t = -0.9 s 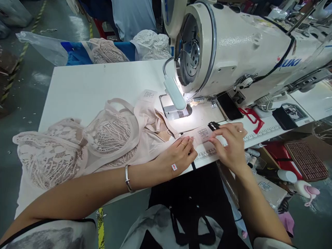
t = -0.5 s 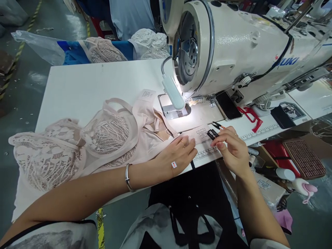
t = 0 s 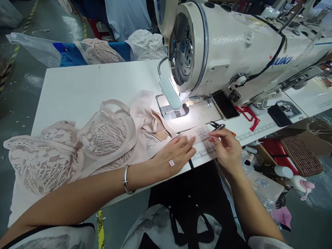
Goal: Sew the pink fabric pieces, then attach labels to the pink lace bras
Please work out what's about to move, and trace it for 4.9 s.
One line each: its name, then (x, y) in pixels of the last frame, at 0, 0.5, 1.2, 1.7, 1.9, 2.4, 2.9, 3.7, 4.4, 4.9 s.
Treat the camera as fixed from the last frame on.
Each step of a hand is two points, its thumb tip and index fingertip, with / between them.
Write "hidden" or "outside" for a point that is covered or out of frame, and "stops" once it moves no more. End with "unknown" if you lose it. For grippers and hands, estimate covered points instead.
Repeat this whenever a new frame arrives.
small black label strip: (212, 137) (214, 136) (211, 145) (206, 131) (207, 129) (195, 130) (193, 131) (193, 133) (195, 136) (196, 138)
left hand: (185, 152)/(190, 151) (184, 152)/(189, 151) (186, 151)/(191, 147) (185, 151)/(191, 143) stops
right hand: (212, 137)/(209, 135) (216, 138)/(214, 134) (214, 141)/(211, 145) (206, 125)/(207, 132) (207, 124)/(207, 130) (196, 130)/(196, 131) (193, 132)/(194, 135) (195, 134)/(195, 138) (197, 137)/(197, 141) (198, 140)/(199, 143)

